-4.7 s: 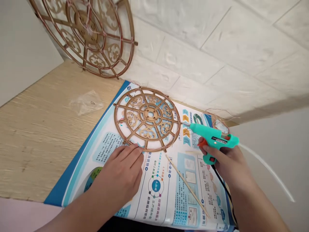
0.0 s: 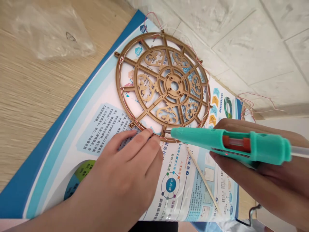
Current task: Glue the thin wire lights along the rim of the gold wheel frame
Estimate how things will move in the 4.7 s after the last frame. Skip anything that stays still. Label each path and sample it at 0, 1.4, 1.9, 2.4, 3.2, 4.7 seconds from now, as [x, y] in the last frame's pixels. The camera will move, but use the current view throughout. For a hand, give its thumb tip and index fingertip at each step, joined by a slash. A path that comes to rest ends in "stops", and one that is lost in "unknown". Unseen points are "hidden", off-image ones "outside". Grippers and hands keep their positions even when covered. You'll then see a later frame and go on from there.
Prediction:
long wooden stick: [203, 179] [203, 179] [203, 179] outside [239, 147] [231, 163]
left hand: [153, 167]/[162, 151] [161, 169]/[169, 164] [159, 170]/[165, 163] [159, 165]/[161, 157] [154, 161]/[163, 147] [154, 164]/[165, 149]

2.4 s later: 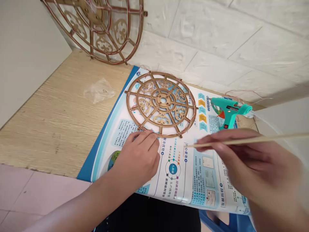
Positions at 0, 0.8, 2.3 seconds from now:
long wooden stick: [251, 140] [202, 129] [201, 140]
right hand: [210, 144]/[208, 145] [169, 133]/[165, 128] [173, 137]/[169, 129]

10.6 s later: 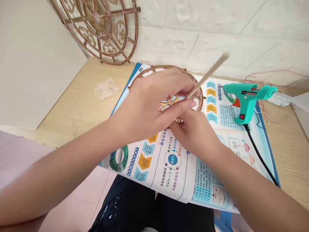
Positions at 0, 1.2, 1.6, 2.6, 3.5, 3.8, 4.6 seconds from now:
long wooden stick: [203, 80] hidden [164, 72] [169, 70] [163, 66] [159, 68] [204, 95]
right hand: [167, 116]/[166, 122] [178, 123]/[173, 129] [176, 125]/[170, 129] [168, 131]/[156, 126] [149, 140]/[153, 128] [158, 131]/[158, 124] [166, 116]/[159, 119]

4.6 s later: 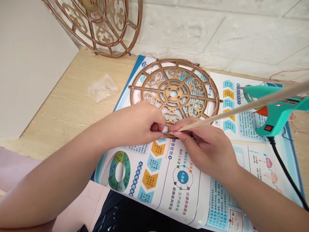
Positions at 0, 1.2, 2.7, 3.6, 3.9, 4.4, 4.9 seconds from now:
long wooden stick: [239, 110] [214, 115] [210, 112] [212, 116] [213, 115] [212, 122] [213, 124]
right hand: [178, 130]/[169, 134] [174, 132]/[167, 134] [169, 134]/[167, 134] [173, 133]/[169, 134] [174, 133]/[168, 134] [173, 138]/[168, 138] [177, 138]/[167, 136]

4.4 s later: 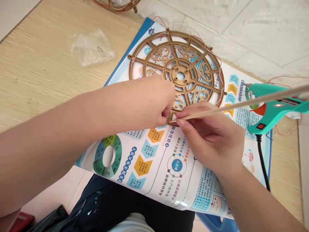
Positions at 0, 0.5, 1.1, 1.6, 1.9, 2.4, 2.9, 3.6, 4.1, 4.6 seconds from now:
long wooden stick: [239, 105] [239, 108] [242, 109] [246, 110] [246, 105] [244, 104] [277, 78] [280, 84] hidden outside
left hand: [163, 115]/[157, 121] [163, 116]/[156, 122] [163, 115]/[151, 122] [162, 117]/[153, 122] [163, 117]/[155, 123] [161, 119]/[157, 122] [163, 116]/[156, 125] [164, 117]/[157, 123] [160, 118]/[153, 124] [163, 118]/[154, 126]
right hand: [179, 123]/[176, 121] [182, 124]/[175, 118] [181, 124]/[175, 121] [182, 122]/[177, 122] [181, 121]/[175, 121] [178, 121]/[173, 119] [179, 119]/[173, 115] [179, 118]/[174, 119] [220, 108]/[230, 106] [195, 121]/[194, 119]

